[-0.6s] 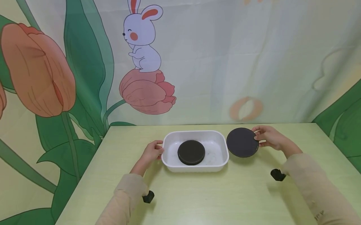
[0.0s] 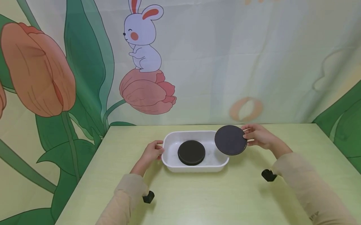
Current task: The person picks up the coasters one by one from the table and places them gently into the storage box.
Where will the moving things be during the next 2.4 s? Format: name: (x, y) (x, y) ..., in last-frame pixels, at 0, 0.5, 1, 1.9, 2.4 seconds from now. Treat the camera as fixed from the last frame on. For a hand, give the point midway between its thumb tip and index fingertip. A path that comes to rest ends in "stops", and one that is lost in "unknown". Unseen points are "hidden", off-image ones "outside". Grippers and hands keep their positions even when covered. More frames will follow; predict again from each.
dark round coaster: (231, 140) (214, 142) (201, 144) (192, 150) (191, 152)
right hand: (237, 132) (221, 134) (209, 136) (201, 143) (202, 145)

